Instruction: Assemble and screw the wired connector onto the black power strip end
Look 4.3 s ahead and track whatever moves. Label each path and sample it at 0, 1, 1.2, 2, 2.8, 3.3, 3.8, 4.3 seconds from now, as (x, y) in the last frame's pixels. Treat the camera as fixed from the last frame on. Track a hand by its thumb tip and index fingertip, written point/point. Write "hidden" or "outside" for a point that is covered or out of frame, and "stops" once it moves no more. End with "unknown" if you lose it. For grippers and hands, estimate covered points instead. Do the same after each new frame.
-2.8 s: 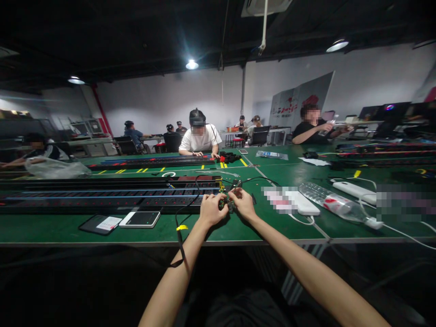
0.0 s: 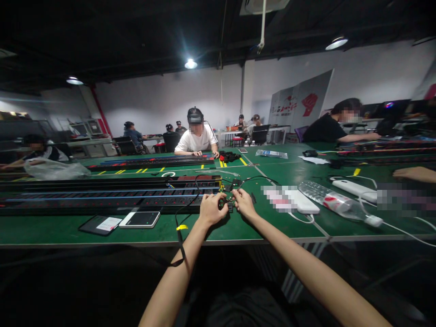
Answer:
right hand: (233, 189)/(234, 196) (232, 190)/(233, 197) (233, 189)/(233, 193) (226, 197)/(227, 195) (232, 189)/(234, 193) (229, 196)/(228, 196) (226, 200)/(224, 199) (232, 189)/(234, 194)

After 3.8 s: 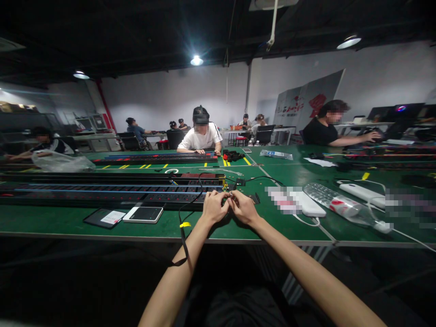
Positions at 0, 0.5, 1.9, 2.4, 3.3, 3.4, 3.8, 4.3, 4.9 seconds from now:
small silver metal wrench: (232, 195) (239, 192) (238, 188) (240, 188) (234, 190) (236, 188) (239, 191) (235, 190) (238, 193)
right hand: (230, 199)/(228, 197) (236, 188)/(238, 193) (236, 191)/(235, 192) (235, 190)/(236, 193) (231, 194)/(231, 196) (233, 191)/(233, 194) (234, 188)/(237, 194) (233, 194)/(232, 196) (235, 189)/(236, 195)

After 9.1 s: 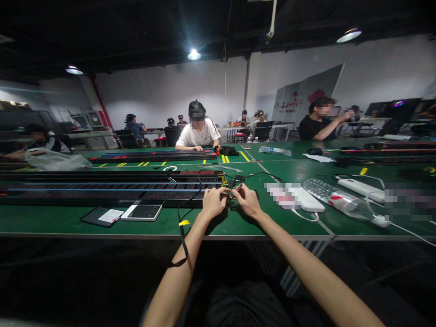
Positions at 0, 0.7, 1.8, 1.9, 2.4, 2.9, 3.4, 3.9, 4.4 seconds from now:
small silver metal wrench: (237, 187) (239, 186) (246, 181) (246, 181) (233, 190) (233, 190) (239, 187) (234, 188) (239, 185)
right hand: (233, 190)/(235, 194) (234, 189)/(236, 192) (239, 182)/(240, 189) (240, 183)/(240, 188) (230, 192)/(231, 194) (231, 192)/(231, 193) (235, 185)/(236, 190) (231, 190)/(231, 193) (233, 185)/(235, 191)

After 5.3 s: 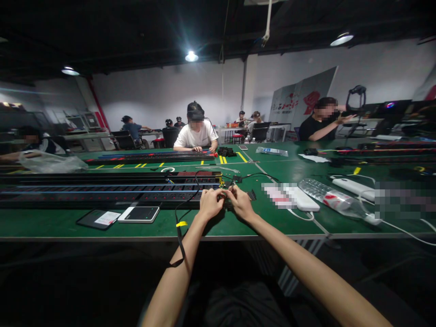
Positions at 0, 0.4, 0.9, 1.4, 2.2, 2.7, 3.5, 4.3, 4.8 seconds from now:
right hand: (227, 191)/(229, 194) (233, 184)/(235, 191) (228, 190)/(228, 194) (230, 186)/(232, 192) (227, 191)/(228, 195) (233, 184)/(234, 192) (230, 187)/(232, 193) (227, 191)/(228, 196) unknown

